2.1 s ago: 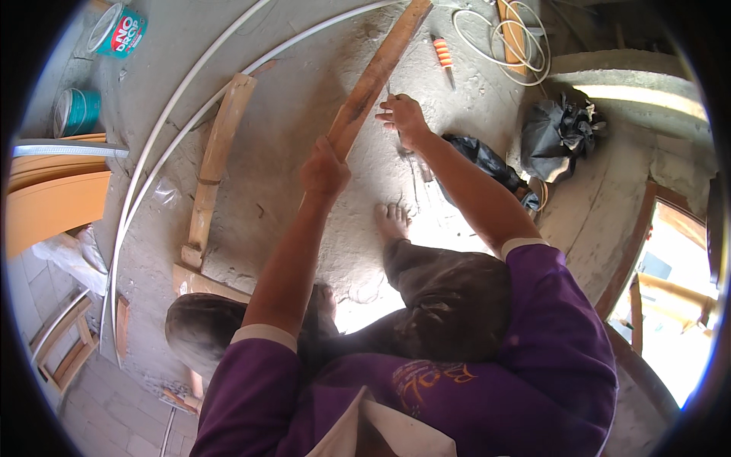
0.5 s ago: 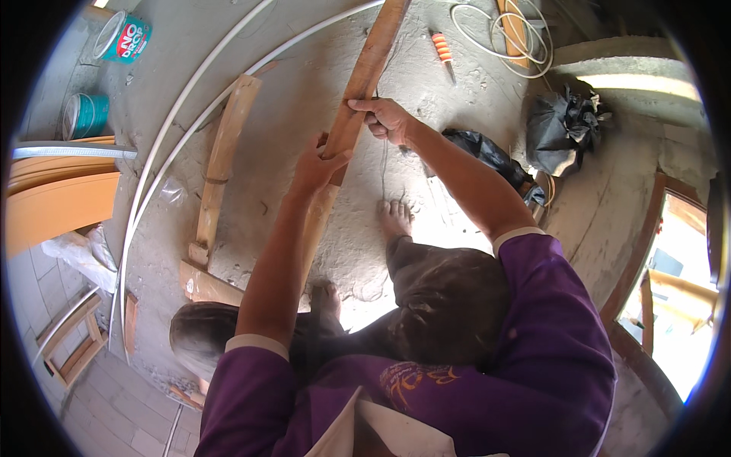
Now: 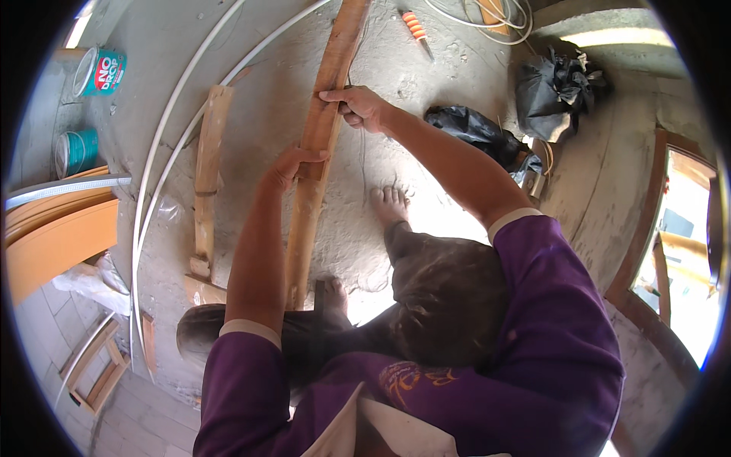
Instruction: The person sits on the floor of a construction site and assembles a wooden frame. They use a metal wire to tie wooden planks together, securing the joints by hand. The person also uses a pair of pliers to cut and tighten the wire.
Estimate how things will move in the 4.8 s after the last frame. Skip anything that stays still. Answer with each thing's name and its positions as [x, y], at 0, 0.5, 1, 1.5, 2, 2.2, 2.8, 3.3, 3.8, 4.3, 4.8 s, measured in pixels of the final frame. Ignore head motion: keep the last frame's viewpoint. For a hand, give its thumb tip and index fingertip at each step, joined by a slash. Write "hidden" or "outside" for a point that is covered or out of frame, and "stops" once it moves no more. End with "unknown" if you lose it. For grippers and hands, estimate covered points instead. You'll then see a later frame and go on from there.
short piece of metal tie wire: [355, 103] [384, 69] [401, 116] [361, 142] [339, 140] [329, 141] [333, 143] [330, 145] [301, 134] [317, 139] [300, 136]
left hand: [326, 154]/[326, 147] [323, 154]/[320, 147] [322, 154]/[319, 146] [323, 154]/[321, 149] [326, 156]/[324, 147] [319, 156]/[317, 141] [320, 156]/[312, 139] [322, 155]/[309, 137] [322, 154]/[306, 134] [310, 150]/[294, 134] [316, 154]/[301, 131]
right hand: [322, 94]/[336, 103] [370, 71]/[377, 90] [401, 120]/[398, 135] [370, 147]/[373, 148] [341, 144]/[340, 146] [332, 144]/[329, 146] [360, 151]/[359, 152] [345, 149]/[344, 148] [337, 143]/[338, 144] [348, 150]/[358, 155] [319, 146]/[328, 152]

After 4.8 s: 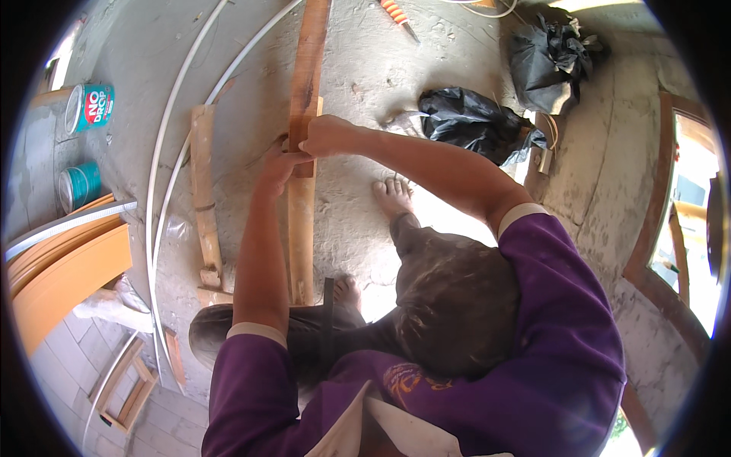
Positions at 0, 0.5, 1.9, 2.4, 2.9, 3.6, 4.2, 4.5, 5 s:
short piece of metal tie wire: [292, 141] [304, 143] [306, 140] [308, 137] [297, 145] [302, 141] hidden hidden hidden
left hand: [311, 155]/[294, 134] [323, 151]/[298, 131] [327, 149]/[298, 133] [329, 147]/[297, 131] [325, 152]/[314, 147] [318, 141]/[302, 129] [325, 144]/[313, 142] [322, 145]/[311, 142] [323, 143]/[307, 136]
right hand: [313, 148]/[323, 152] [321, 153]/[331, 149] [324, 136]/[321, 135] [318, 143]/[318, 140] [298, 145]/[295, 140] [314, 139]/[315, 137] [307, 146]/[308, 141] [304, 150]/[303, 144] [299, 144]/[307, 138]

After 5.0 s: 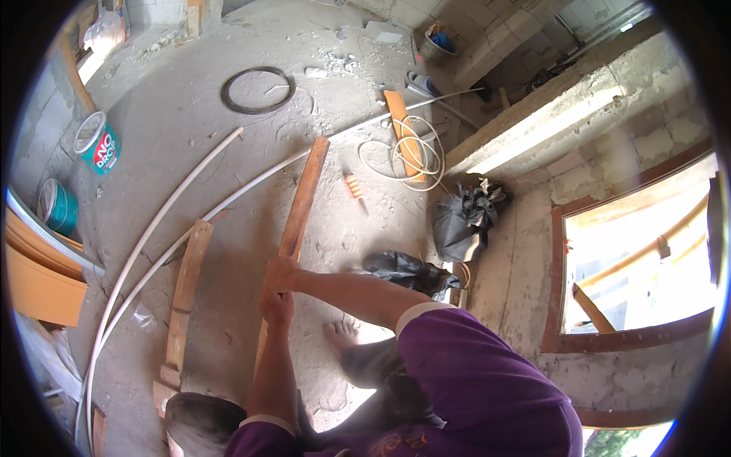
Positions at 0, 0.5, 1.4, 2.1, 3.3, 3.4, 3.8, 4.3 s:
right hand: [269, 282]/[275, 279] [279, 278]/[269, 274] [283, 272]/[288, 275] [289, 276]/[283, 274] [282, 270]/[286, 273] [285, 252]/[288, 250] [287, 276]/[280, 273] [275, 277]/[288, 277]

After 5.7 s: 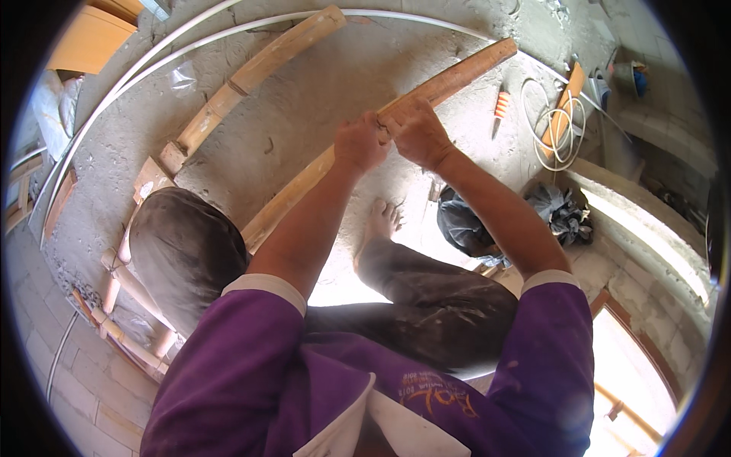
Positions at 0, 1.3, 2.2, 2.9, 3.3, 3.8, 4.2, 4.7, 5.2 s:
short piece of metal tie wire: [383, 128] [391, 130] [381, 130] [385, 132] [382, 133] [396, 139] stops
left hand: [385, 138]/[374, 125] [385, 141]/[373, 120] [380, 135]/[368, 122] [381, 141]/[371, 124] [380, 136]/[371, 125] [386, 141]/[372, 120] [383, 140]/[366, 109] [369, 144]/[349, 112] [360, 147]/[344, 125]
right hand: [391, 133]/[389, 126] [407, 121]/[400, 116] [382, 127]/[385, 136] [390, 133]/[390, 132] [385, 133]/[389, 136] [401, 120]/[407, 136] [463, 304]/[470, 283] [452, 318]/[464, 293] [434, 295]/[444, 294]

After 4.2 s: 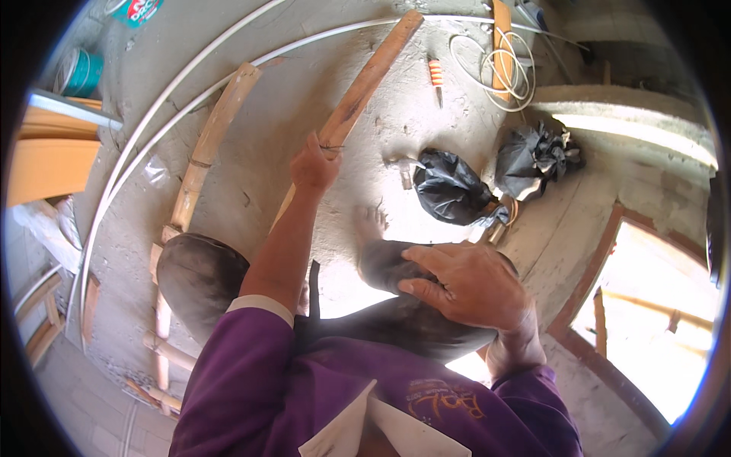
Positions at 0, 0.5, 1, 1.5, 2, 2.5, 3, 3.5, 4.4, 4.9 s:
left hand: [339, 153]/[313, 134] [328, 162]/[301, 142] [323, 168]/[302, 155] [315, 296]/[282, 266] [279, 433]/[248, 399] outside [178, 454]/[178, 439] unknown
right hand: [422, 272]/[429, 250] [422, 288]/[430, 262] [413, 273]/[427, 269] [396, 271]/[395, 269] [532, 344]/[528, 341] [562, 313]/[559, 312] [619, 267]/[605, 272] [644, 142]/[634, 157] unknown

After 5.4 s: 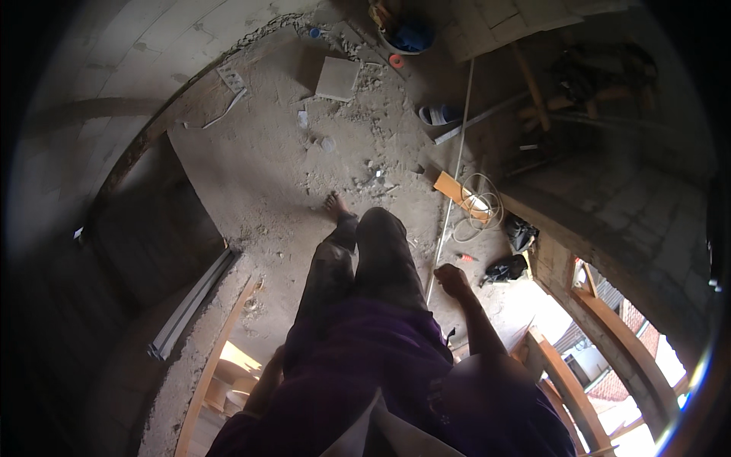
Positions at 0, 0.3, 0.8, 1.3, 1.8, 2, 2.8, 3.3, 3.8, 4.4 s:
red-handled pliers: hidden hidden hidden [392, 22] [383, 23] [401, 17] [419, 125] [371, 122] [369, 103] [408, 140]
left hand: [295, 339]/[293, 342] [289, 310]/[288, 316] [331, 218]/[319, 227] [349, 173]/[323, 169] [347, 169]/[320, 165] [347, 168]/[322, 164] [375, 137]/[368, 103] [377, 137]/[376, 140] [370, 115]/[368, 101] [424, 118]/[410, 149]
right hand: [436, 274]/[437, 275] [443, 273]/[447, 281] [413, 86]/[419, 88] [382, 29]/[387, 30] [378, 21]/[384, 24] [402, 9]/[399, 14] [410, 92]/[406, 98] [410, 132]/[407, 137] [405, 135]/[400, 137] [411, 180]/[400, 180]

